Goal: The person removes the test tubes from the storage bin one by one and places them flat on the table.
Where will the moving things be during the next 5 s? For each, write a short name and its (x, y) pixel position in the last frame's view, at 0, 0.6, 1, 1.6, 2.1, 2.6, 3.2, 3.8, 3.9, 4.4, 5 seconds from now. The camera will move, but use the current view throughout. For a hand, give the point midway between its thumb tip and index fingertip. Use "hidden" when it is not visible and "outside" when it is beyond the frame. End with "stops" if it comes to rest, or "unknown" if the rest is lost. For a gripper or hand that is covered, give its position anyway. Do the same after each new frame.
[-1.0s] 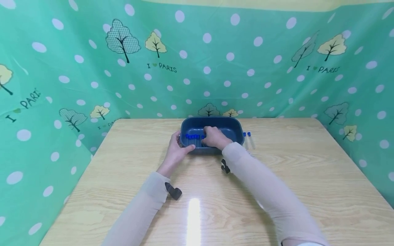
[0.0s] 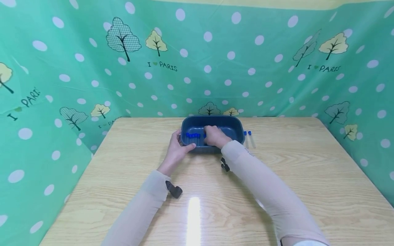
clear test tube with blue cap: (205, 139) (205, 139) (205, 138) (207, 136) (210, 133) (214, 131) (218, 133) (225, 135) (226, 136) (233, 137) (244, 137)
right hand: (202, 137) (202, 137) (202, 135) (202, 131) (204, 128) (209, 125) (212, 128) (220, 131) (221, 132) (228, 133) (239, 133)

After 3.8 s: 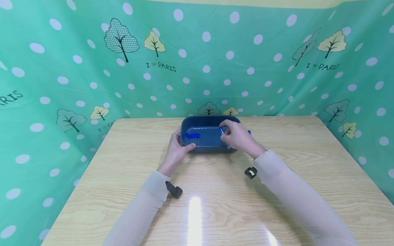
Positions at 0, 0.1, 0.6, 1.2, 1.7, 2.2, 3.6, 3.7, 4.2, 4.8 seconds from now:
clear test tube with blue cap: (225, 135) (226, 136) (232, 137) (243, 137) (251, 137) (257, 137) stops
right hand: (219, 131) (221, 132) (228, 133) (239, 133) (246, 133) (253, 133) stops

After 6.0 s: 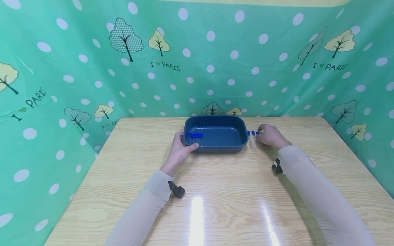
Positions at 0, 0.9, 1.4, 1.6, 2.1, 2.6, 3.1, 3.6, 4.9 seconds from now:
right hand: (258, 134) (258, 132) (257, 132) (256, 132) (254, 131) (247, 133) (238, 133) (228, 131) (209, 132)

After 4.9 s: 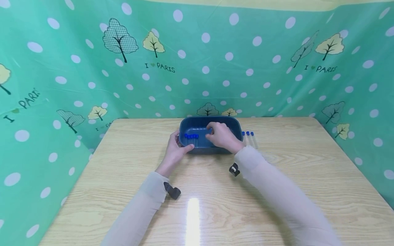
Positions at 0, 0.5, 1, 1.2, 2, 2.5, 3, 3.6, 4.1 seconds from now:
right hand: (204, 133) (200, 134) (196, 135) (196, 135) (195, 138) (196, 138) (197, 137) (196, 138) (196, 134)

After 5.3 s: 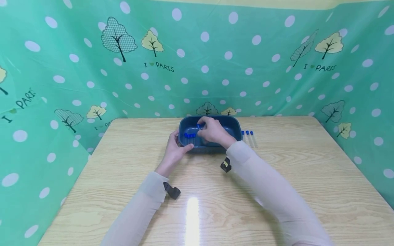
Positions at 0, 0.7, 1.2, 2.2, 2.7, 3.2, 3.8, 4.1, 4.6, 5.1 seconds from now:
clear test tube with blue cap: (202, 134) (207, 137) (215, 139) (233, 142) (243, 142) (250, 140) (258, 136) stops
right hand: (196, 128) (202, 132) (209, 134) (229, 138) (240, 137) (247, 135) (254, 132) stops

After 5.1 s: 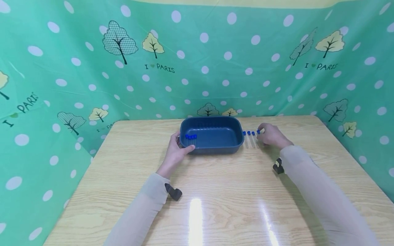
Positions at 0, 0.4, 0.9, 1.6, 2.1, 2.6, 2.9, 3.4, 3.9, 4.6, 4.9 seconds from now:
right hand: (258, 134) (258, 134) (258, 135) (259, 134) (259, 133) (258, 132) (256, 130) (250, 130) (242, 130) (229, 129) (223, 129)

